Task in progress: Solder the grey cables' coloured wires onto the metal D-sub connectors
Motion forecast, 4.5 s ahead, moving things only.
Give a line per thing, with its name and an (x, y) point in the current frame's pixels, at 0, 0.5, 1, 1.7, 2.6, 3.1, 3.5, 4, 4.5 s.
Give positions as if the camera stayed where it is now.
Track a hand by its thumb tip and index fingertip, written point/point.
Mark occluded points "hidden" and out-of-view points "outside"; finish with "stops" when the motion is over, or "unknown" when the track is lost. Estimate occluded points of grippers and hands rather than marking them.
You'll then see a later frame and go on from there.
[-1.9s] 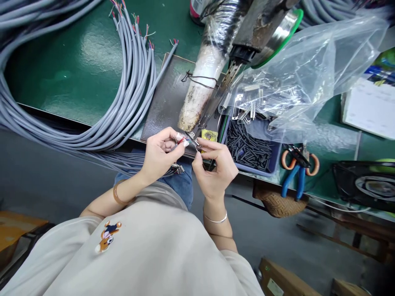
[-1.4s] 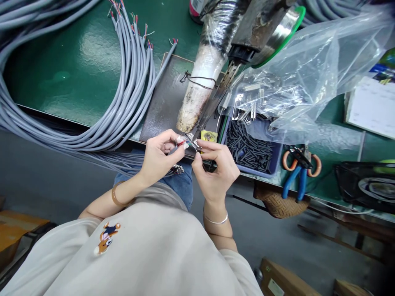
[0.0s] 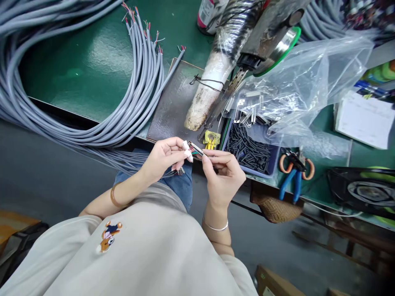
grey cable with coloured wires: (182, 154) (180, 156) (180, 147) (182, 144) (179, 150) (180, 147) (181, 151) (185, 167) (179, 160)
metal D-sub connector: (196, 150) (196, 146) (196, 138) (199, 138) (195, 139) (197, 137) (198, 143) (206, 161) (195, 155)
thin silver solder wire: hidden hidden (220, 122) (219, 123) (219, 126) (218, 125) (218, 127) (219, 132) (222, 137)
left hand: (193, 155)/(186, 152) (197, 157)/(187, 155) (197, 146)/(187, 146) (198, 144)/(191, 144) (192, 149)/(192, 149) (192, 145)/(192, 145) (198, 150)/(190, 150) (199, 169)/(195, 170) (197, 165)/(187, 160)
right hand: (203, 156)/(206, 162) (200, 156)/(200, 159) (199, 148)/(201, 155) (200, 148)/(202, 152) (200, 150)/(199, 155) (200, 145)/(200, 149) (202, 155)/(204, 159) (208, 157)/(211, 163) (201, 163)/(202, 153)

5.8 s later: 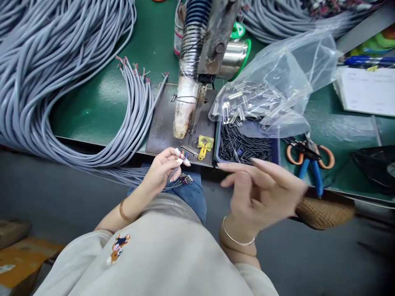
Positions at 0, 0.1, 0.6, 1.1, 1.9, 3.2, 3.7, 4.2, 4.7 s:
grey cable with coloured wires: (175, 160) (175, 160) (173, 163) (175, 156) (174, 151) (175, 153) (175, 162) (175, 166) (181, 176)
metal D-sub connector: (190, 151) (190, 153) (187, 154) (188, 150) (189, 145) (189, 148) (189, 154) (189, 157) (200, 167)
thin silver solder wire: (237, 156) (220, 152) (208, 142) (209, 132) (208, 131) (209, 131) (211, 139) (213, 145) (211, 151)
left hand: (185, 161)/(178, 158) (185, 162)/(179, 159) (181, 162)/(176, 163) (189, 156)/(179, 158) (189, 149)/(182, 152) (189, 154)/(181, 154) (191, 163)/(181, 163) (187, 171)/(184, 165) (192, 182)/(193, 176)
right hand: (233, 173)/(238, 164) (216, 165)/(217, 162) (199, 166)/(199, 169) (195, 162)/(193, 163) (194, 156)/(193, 156) (192, 158)/(192, 161) (200, 164)/(200, 164) (218, 169)/(217, 167) (202, 176)/(201, 179)

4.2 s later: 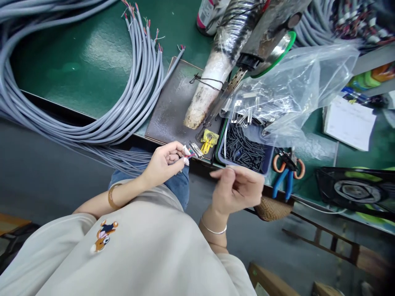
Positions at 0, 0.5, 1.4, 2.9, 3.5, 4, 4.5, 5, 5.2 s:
grey cable with coloured wires: (178, 157) (184, 169) (178, 158) (181, 160) (177, 166) (177, 157) (177, 147) (179, 143) (179, 142)
metal D-sub connector: (196, 150) (206, 162) (194, 154) (198, 156) (196, 156) (193, 150) (194, 141) (199, 136) (200, 135)
thin silver solder wire: (225, 141) (222, 148) (234, 139) (224, 136) (222, 138) (224, 137) (221, 130) (217, 123) (216, 123)
left hand: (191, 164)/(187, 157) (196, 177)/(197, 170) (193, 161)/(185, 158) (194, 163)/(187, 161) (192, 168)/(190, 172) (192, 161)/(180, 159) (189, 149)/(183, 149) (190, 142)/(185, 144) (189, 141)/(186, 142)
right hand: (225, 167)/(224, 165) (207, 172)/(205, 174) (233, 160)/(232, 161) (203, 159)/(198, 152) (201, 159)/(197, 153) (221, 161)/(224, 160) (199, 155)/(203, 160) (201, 147)/(206, 152) (201, 146)/(204, 149)

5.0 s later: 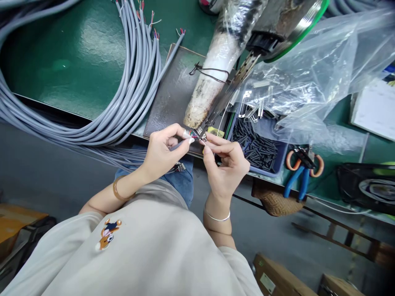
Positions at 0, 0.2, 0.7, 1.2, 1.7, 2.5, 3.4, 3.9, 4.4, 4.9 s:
grey cable with coloured wires: (178, 144) (178, 143) (177, 144) (176, 144) (177, 143) (181, 155) (179, 163) (175, 166) stops
metal D-sub connector: (201, 136) (201, 135) (197, 136) (198, 138) (199, 137) (199, 154) (198, 173) (203, 169) stops
thin silver solder wire: (221, 121) (220, 120) (222, 119) (223, 119) (221, 122) (219, 127) (221, 131) stops
left hand: (191, 142)/(185, 144) (190, 141)/(186, 143) (193, 143)/(185, 144) (193, 142)/(185, 144) (193, 141)/(186, 143) (202, 161)/(188, 159) (194, 169)/(189, 170) (187, 170)/(184, 170) (192, 173)/(182, 178) (193, 177)/(181, 177)
right hand: (203, 148)/(208, 153) (203, 146)/(206, 150) (201, 145)/(201, 149) (201, 146)/(203, 154) (200, 145)/(200, 149) (199, 164)/(202, 167) (204, 162)/(210, 167) (208, 159)/(213, 166) (204, 160)/(208, 164) (204, 160)/(208, 164)

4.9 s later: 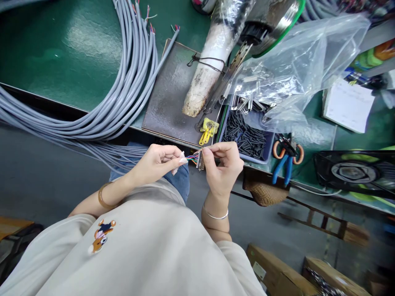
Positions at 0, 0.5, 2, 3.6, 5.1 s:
grey cable with coloured wires: (175, 160) (175, 159) (172, 162) (146, 169) (146, 169)
metal D-sub connector: (201, 160) (200, 160) (198, 160) (177, 169) (177, 169)
grey cable with coloured wires: (167, 52) (167, 52) (167, 52) (167, 52) (219, 158)
thin silver solder wire: (217, 121) (216, 121) (213, 121) hidden (257, 153)
left hand: (194, 163)/(181, 166) (189, 161)/(179, 168) (185, 164)/(178, 170) (140, 97)/(141, 86) (201, 171)/(204, 164)

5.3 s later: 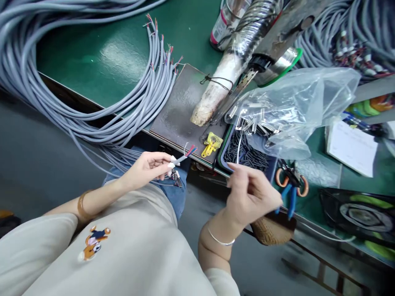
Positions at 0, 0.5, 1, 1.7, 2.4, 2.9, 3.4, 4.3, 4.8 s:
grey cable with coloured wires: (177, 162) (189, 161) (187, 157) (187, 154) (187, 156) (187, 155) (187, 157) (186, 158) (185, 159)
thin silver solder wire: (239, 148) (229, 136) (231, 132) (230, 135) (232, 133) (232, 135) (230, 136) (231, 140) (229, 136)
left hand: (180, 171)/(178, 167) (201, 162)/(191, 164) (199, 159)/(191, 157) (200, 154)/(189, 156) (201, 156)/(189, 158) (200, 154)/(189, 157) (200, 158)/(189, 157) (197, 161)/(189, 159) (193, 161)/(190, 161)
right hand: (235, 168)/(226, 165) (201, 157)/(199, 163) (206, 157)/(211, 143) (202, 160)/(203, 145) (213, 154)/(211, 144) (204, 156)/(202, 154) (214, 155)/(210, 157) (203, 160)/(202, 164) (201, 155)/(199, 159)

